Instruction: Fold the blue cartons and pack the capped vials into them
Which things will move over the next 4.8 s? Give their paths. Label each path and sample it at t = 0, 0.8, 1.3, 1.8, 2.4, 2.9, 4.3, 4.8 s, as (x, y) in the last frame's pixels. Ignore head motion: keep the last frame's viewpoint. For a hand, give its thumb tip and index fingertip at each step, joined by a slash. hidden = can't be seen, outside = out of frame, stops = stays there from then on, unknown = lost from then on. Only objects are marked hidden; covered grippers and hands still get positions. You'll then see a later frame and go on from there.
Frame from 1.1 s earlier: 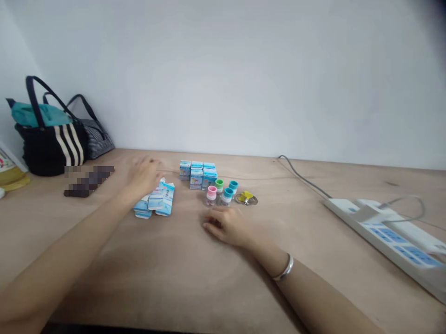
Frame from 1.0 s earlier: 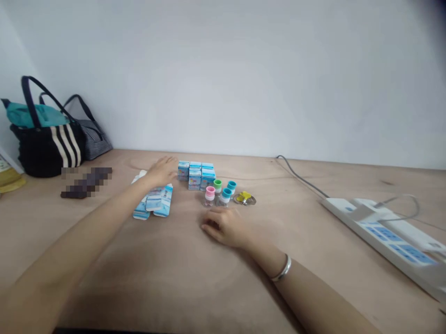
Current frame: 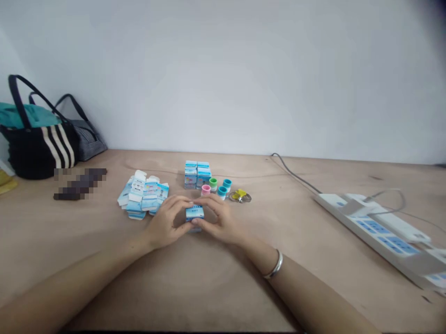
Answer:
blue and white carton: (194, 217) (195, 215) (187, 222) (187, 223) (188, 228) (188, 225) (195, 221) (197, 222)
pink-capped clear vial: hidden hidden hidden (231, 212) (230, 197) stops
key ring with yellow charm: hidden hidden hidden (207, 217) (208, 212) (212, 220) (245, 207) (245, 207)
left hand: (193, 221)/(195, 206) (194, 226)/(190, 198) (193, 224)/(195, 208) (193, 231)/(197, 215) (193, 234)/(198, 217) (188, 233)/(191, 212) (187, 213)/(191, 209) (186, 227)/(198, 211)
right hand: (195, 220)/(195, 200) (200, 210)/(198, 211) (199, 223)/(198, 227) (232, 200)/(237, 205) (233, 192)/(234, 190) (220, 219)/(216, 220) (196, 230)/(194, 217) (201, 228)/(195, 216)

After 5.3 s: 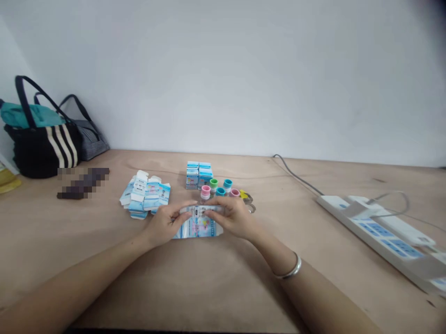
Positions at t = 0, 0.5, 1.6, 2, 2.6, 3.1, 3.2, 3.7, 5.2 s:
blue and white carton: (198, 223) (191, 216) (145, 193) stops
blue and white carton: (192, 179) (192, 179) (193, 179) (187, 195) (196, 227) (195, 227) (195, 229) (195, 229) (191, 227)
pink-capped clear vial: hidden hidden hidden hidden hidden (195, 219) (195, 220) (194, 220) (204, 204)
left hand: (190, 214)/(197, 204) (179, 204)/(183, 204) (192, 182)/(195, 168) (188, 197)/(192, 185) (194, 230)/(184, 208) (194, 234)/(193, 205) (194, 233)/(193, 207) (193, 232)/(196, 212) (194, 230)/(202, 217)
right hand: (208, 212)/(204, 209) (203, 218)/(203, 204) (202, 222)/(200, 206) (201, 219)/(203, 201) (196, 220)/(194, 209) (206, 210)/(204, 204) (200, 220)/(195, 214) (205, 220)/(199, 217) (209, 197)/(209, 196)

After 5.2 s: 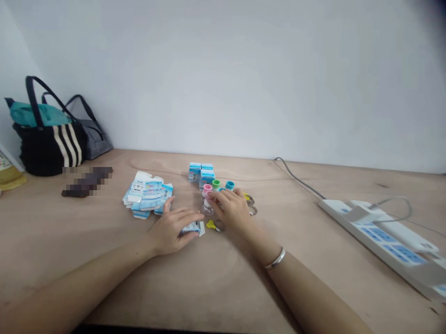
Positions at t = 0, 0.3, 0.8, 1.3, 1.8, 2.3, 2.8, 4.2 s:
blue and white carton: (193, 227) (193, 226) (202, 221) (200, 222) (196, 223) (198, 220) (198, 220) (183, 206)
pink-capped clear vial: (209, 204) (208, 193) stops
key ring with yellow charm: (213, 225) (213, 225) (249, 209) stops
left hand: (196, 231)/(204, 217) (193, 232)/(204, 212) (201, 226)/(209, 216) (198, 232)/(206, 207) (191, 229)/(192, 211) (184, 222)/(193, 212) (186, 214)/(191, 209) (174, 201)/(179, 197)
right hand: (211, 198)/(212, 198) (217, 229)/(223, 225) (253, 215)/(259, 220) (240, 187)/(242, 189) (197, 235)/(198, 215) (201, 230)/(199, 212) (202, 228)/(203, 219) (207, 214)/(206, 200)

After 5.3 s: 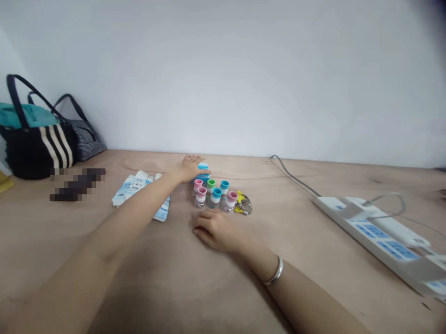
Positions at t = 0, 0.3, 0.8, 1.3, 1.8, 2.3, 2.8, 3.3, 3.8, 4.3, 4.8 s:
blue and white carton: (203, 173) (198, 170) (175, 206) (186, 212) (188, 225) (186, 224) (189, 230) (185, 225) (191, 226) (191, 229) (186, 231)
green-capped clear vial: hidden hidden hidden hidden (190, 217) (189, 219) (189, 220) (200, 219) (209, 218) (218, 206) (212, 202)
left hand: (197, 170)/(208, 172) (190, 159)/(203, 159) (164, 191)/(186, 193) (176, 219)/(188, 186) (183, 230)/(180, 206) (193, 237)/(196, 207) (189, 233)/(187, 208) (187, 224)/(196, 212) (188, 230)/(198, 217) (184, 235)/(197, 223) (183, 237)/(193, 225)
right hand: (196, 231)/(198, 229) (196, 230)/(198, 230) (196, 217)/(196, 216) (189, 226)/(190, 191) (192, 205)/(191, 207) (191, 219)/(191, 215) (198, 218)/(196, 216) (198, 226)/(200, 232) (220, 217)/(221, 220) (226, 203)/(224, 203) (215, 199)/(215, 198)

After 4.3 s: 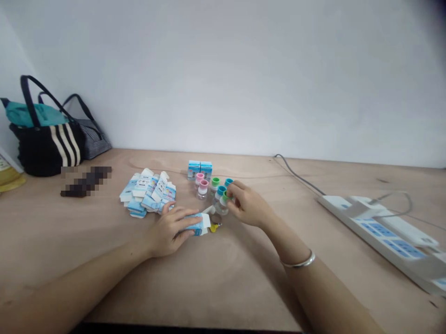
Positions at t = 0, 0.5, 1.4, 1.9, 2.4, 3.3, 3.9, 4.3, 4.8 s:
blue and white carton: (197, 225) (193, 226) (189, 227) (197, 222) (199, 221) (193, 222) (193, 223) (195, 223) (195, 241)
key ring with yellow charm: (215, 224) (215, 224) (233, 215) (238, 207) stops
left hand: (190, 231)/(202, 220) (189, 233)/(199, 221) (185, 232)/(195, 212) (188, 226)/(199, 215) (189, 216)/(194, 205) (129, 170)/(121, 168) unknown
right hand: (231, 200)/(229, 201) (220, 197)/(220, 196) (237, 216)/(239, 218) (236, 196)/(242, 200) (197, 235)/(201, 220) (200, 231)/(201, 225) (202, 233)/(198, 225) (206, 229)/(196, 223) (205, 228)/(200, 225)

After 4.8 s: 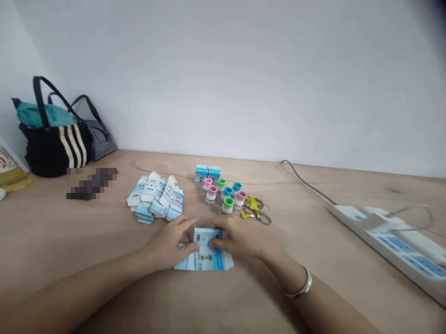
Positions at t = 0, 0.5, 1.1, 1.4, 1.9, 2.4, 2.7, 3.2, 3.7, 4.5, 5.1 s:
blue and white carton: (205, 251) (201, 240) (150, 180) (156, 196) stops
blue and white carton: (201, 173) (201, 173) (201, 173) (201, 173) (201, 173) (199, 205) (205, 227) (204, 234) (199, 232) (198, 237) (195, 240)
green-capped clear vial: hidden hidden hidden hidden hidden hidden hidden (204, 226) hidden hidden (242, 213)
left hand: (195, 241)/(201, 221) (191, 245)/(196, 249) (144, 180)/(137, 171) (150, 180)/(140, 170) (201, 174)/(203, 163) (199, 208)/(201, 189) (203, 234)/(202, 214) (197, 245)/(196, 213) (196, 241)/(196, 210) (202, 246)/(203, 225) (194, 250)/(201, 224)
right hand: (215, 238)/(209, 235) (216, 250)/(211, 252) (212, 225)/(212, 216) (208, 234)/(206, 227) (206, 247)/(202, 240) (210, 222)/(218, 204) (204, 233)/(204, 209) (219, 210)/(219, 203) (212, 231)/(211, 233) (215, 240)/(213, 243) (244, 208)/(246, 210)

